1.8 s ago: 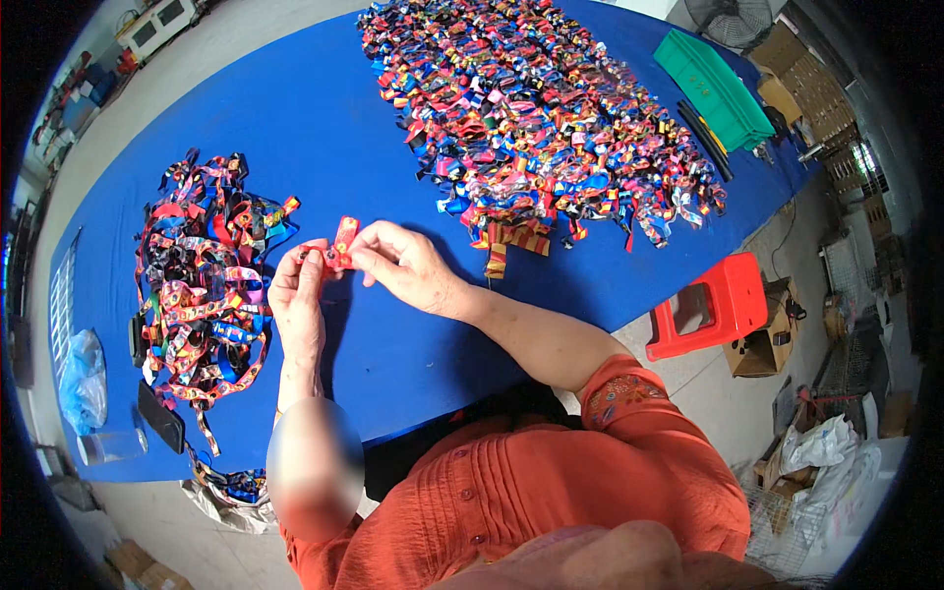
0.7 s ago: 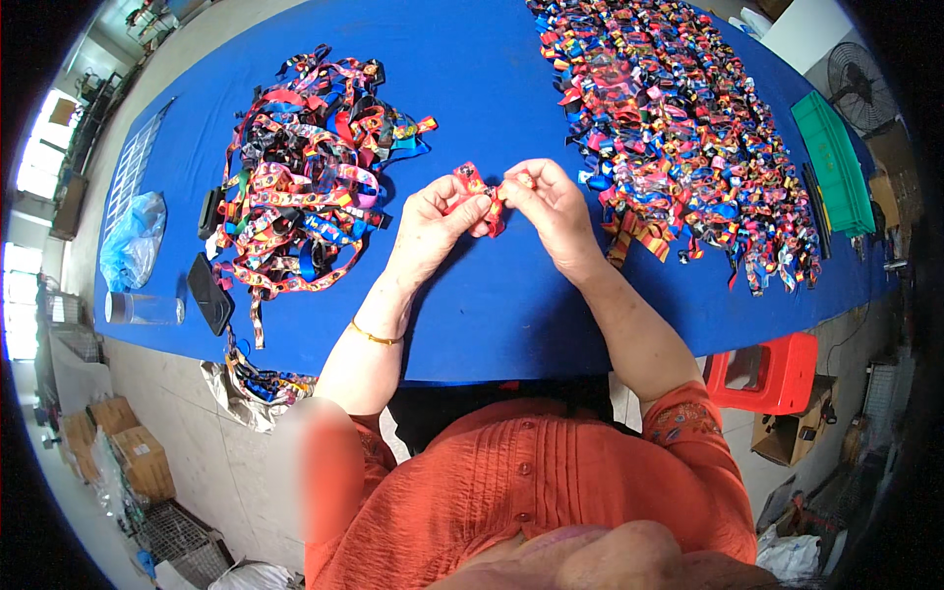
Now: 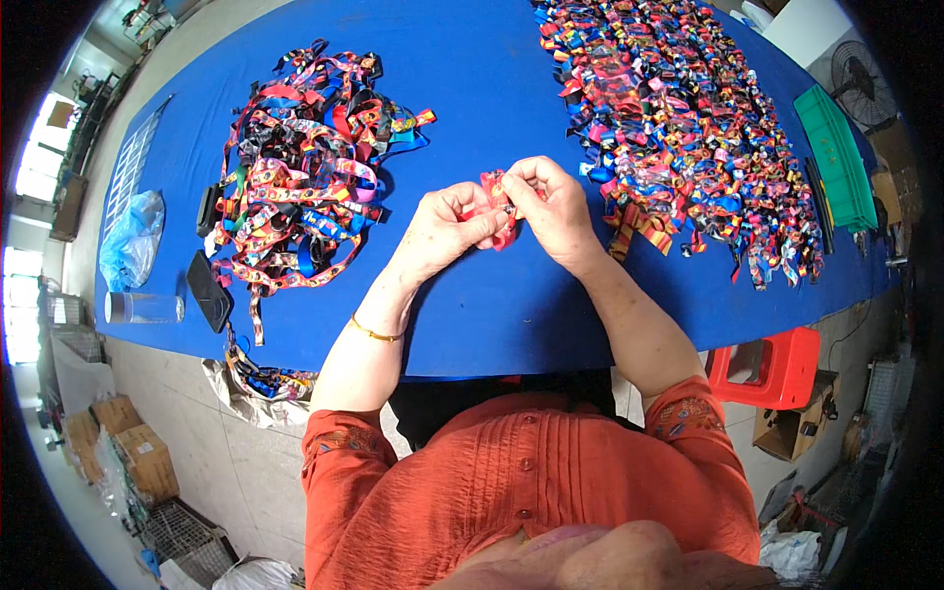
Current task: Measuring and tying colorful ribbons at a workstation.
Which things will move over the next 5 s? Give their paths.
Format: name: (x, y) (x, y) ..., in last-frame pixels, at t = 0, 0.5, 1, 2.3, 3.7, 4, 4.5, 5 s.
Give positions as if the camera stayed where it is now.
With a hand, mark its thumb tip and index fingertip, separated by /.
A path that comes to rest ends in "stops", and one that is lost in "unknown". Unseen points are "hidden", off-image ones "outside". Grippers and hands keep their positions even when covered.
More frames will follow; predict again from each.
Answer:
red patterned ribbon bow: (501, 204) (492, 185) (494, 184) (489, 185) (493, 179) (490, 182) (486, 192) (481, 196)
left hand: (505, 216)/(499, 217) (486, 194)/(484, 196) (482, 192)/(496, 195) (466, 177)/(472, 188) (485, 189)/(483, 187) (486, 188)/(486, 192) (471, 177)/(482, 195) (458, 166)/(480, 185)
right hand: (506, 183)/(508, 184) (504, 181)/(509, 161) (509, 178)/(520, 150) (510, 171)/(507, 172) (502, 184)/(510, 165) (498, 189)/(501, 176) (504, 178)/(502, 177) (501, 189)/(499, 184)

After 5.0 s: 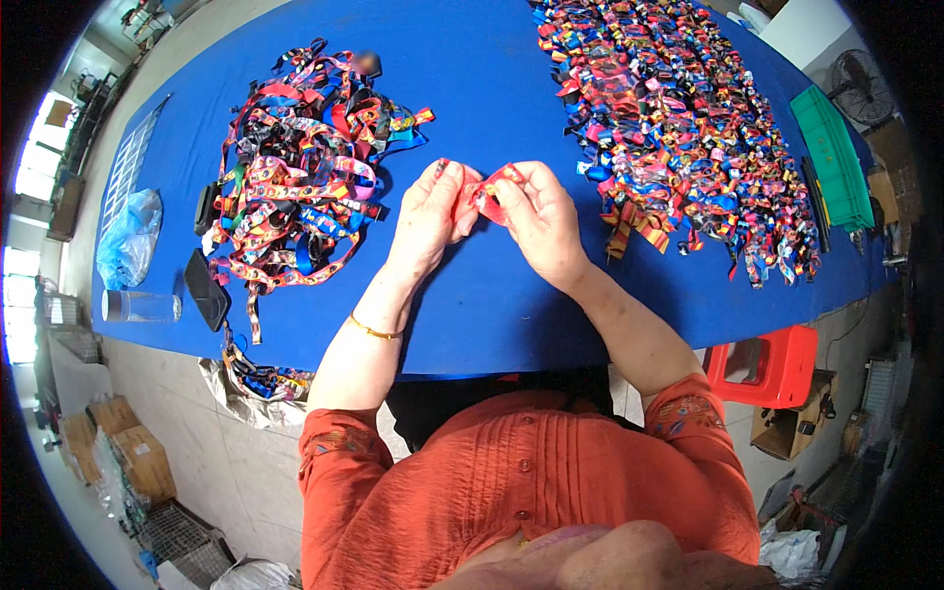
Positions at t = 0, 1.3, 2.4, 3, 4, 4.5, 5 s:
red patterned ribbon bow: (479, 195) (498, 184) (535, 244) (537, 257) (533, 266) (548, 291) (529, 303)
left hand: (457, 164)/(478, 184) (488, 185)/(490, 187) (513, 227)/(515, 229) (516, 262)/(520, 224) (493, 267)/(518, 266) (541, 313)/(522, 299) (476, 257)/(522, 284)
right hand: (499, 187)/(497, 182) (510, 186)/(504, 185) (571, 213)/(553, 213) (565, 225)/(552, 204) (572, 224)/(527, 220) (565, 229)/(517, 236) (579, 285)/(525, 230)

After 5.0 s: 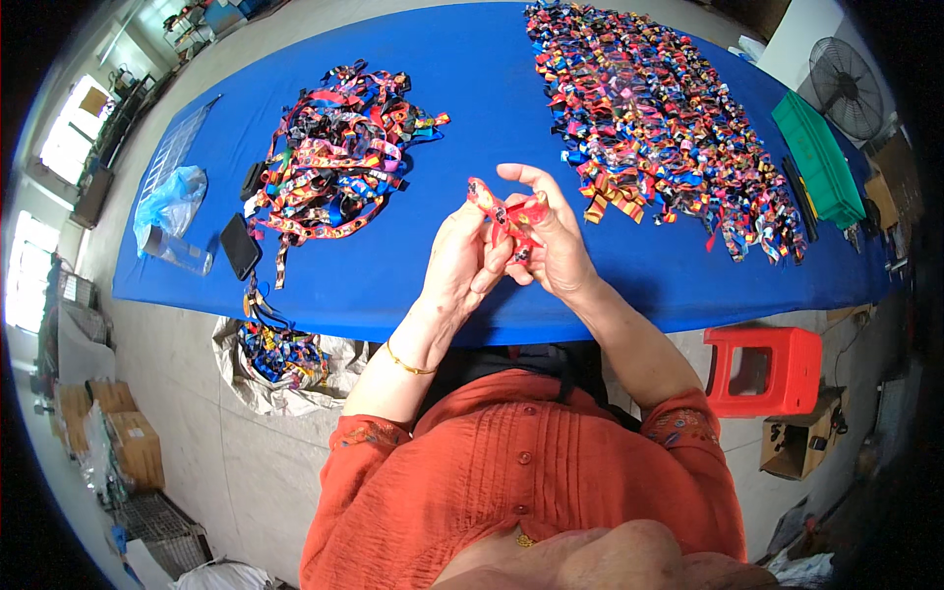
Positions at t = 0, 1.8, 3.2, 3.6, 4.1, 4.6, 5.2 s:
red patterned ribbon bow: (507, 220) (705, 242) (759, 241) (772, 242) stops
left hand: (469, 189)/(505, 213) (553, 278)/(548, 281) (539, 280)/(535, 284) (520, 328)/(510, 333) (456, 348)/(449, 349) (416, 314)/(403, 298) (365, 342)/(366, 332)
right hand: (540, 192)/(507, 175) (710, 247)/(708, 238) (768, 244)/(768, 247) (756, 248)/(756, 248) (577, 331)/(559, 297) (546, 379)/(517, 366) (492, 339)/(464, 337)

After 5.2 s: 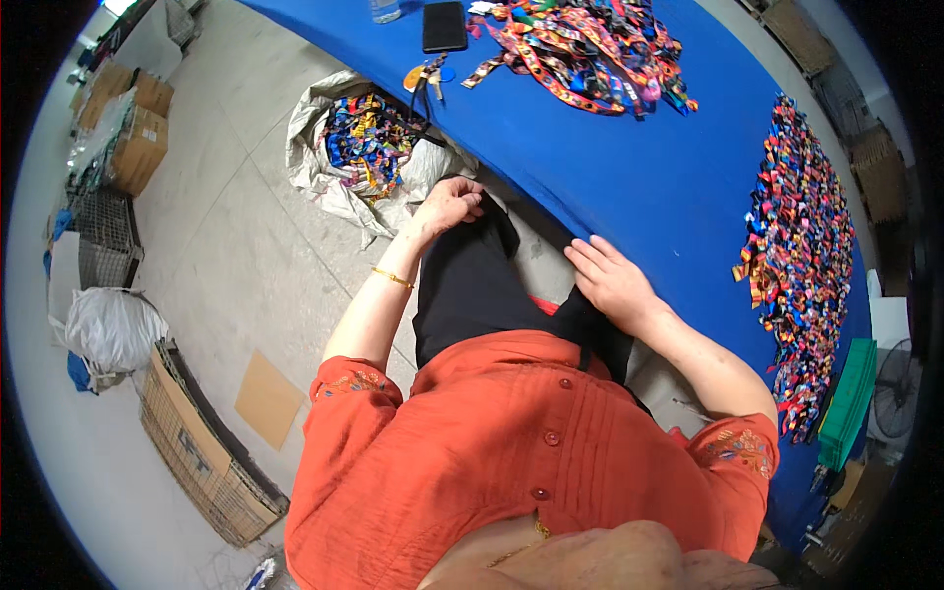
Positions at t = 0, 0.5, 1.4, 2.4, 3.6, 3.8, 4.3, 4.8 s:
left hand: (478, 196)/(482, 189) (464, 193)/(468, 196) (374, 224)/(379, 227) (420, 228)/(419, 230) (399, 228)/(384, 218) stops
right hand: (595, 287)/(575, 265) (640, 266)/(608, 242) (641, 251)/(599, 214) (645, 265)/(608, 223) (640, 271)/(603, 230) stops

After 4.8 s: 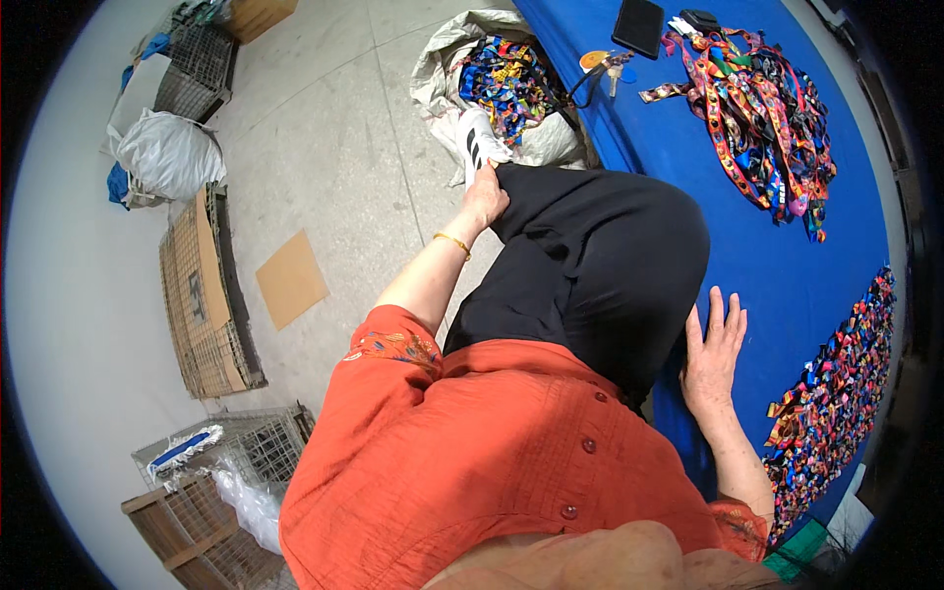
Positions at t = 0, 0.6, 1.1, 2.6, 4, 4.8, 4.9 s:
left hand: (497, 190)/(489, 173) (504, 195)/(490, 177) (502, 194)/(491, 179) (522, 200)/(501, 176) (516, 211)/(497, 192) (485, 227)/(488, 228) (484, 229)/(486, 233)

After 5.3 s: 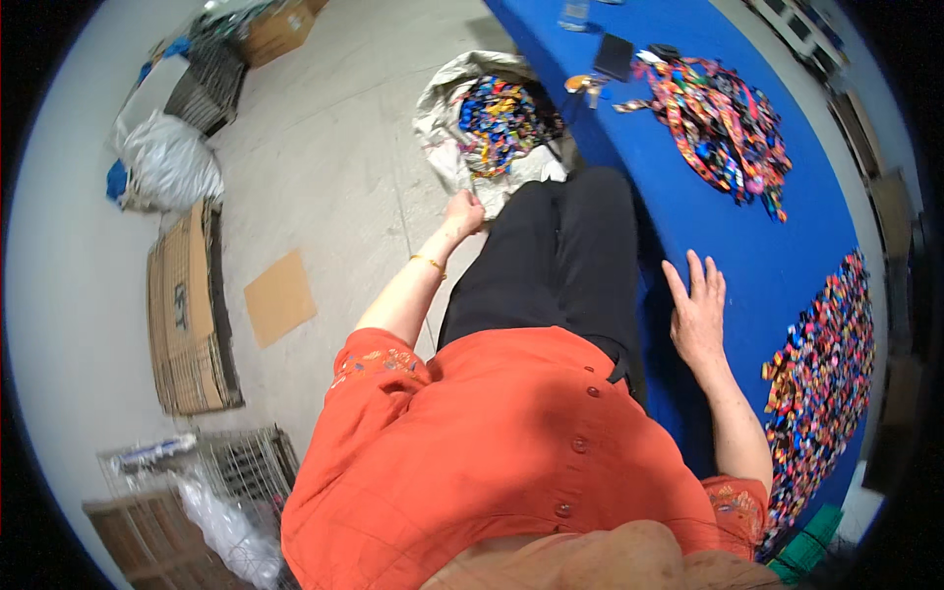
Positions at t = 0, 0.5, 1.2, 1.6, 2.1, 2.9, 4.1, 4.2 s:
left hand: (475, 206)/(474, 205) (652, 204)/(651, 199) (684, 223)/(680, 216) (672, 214)/(672, 211) stops
right hand: (687, 306)/(671, 265) (669, 307)/(668, 257) (683, 285)/(700, 262) (866, 389)/(857, 411) unknown

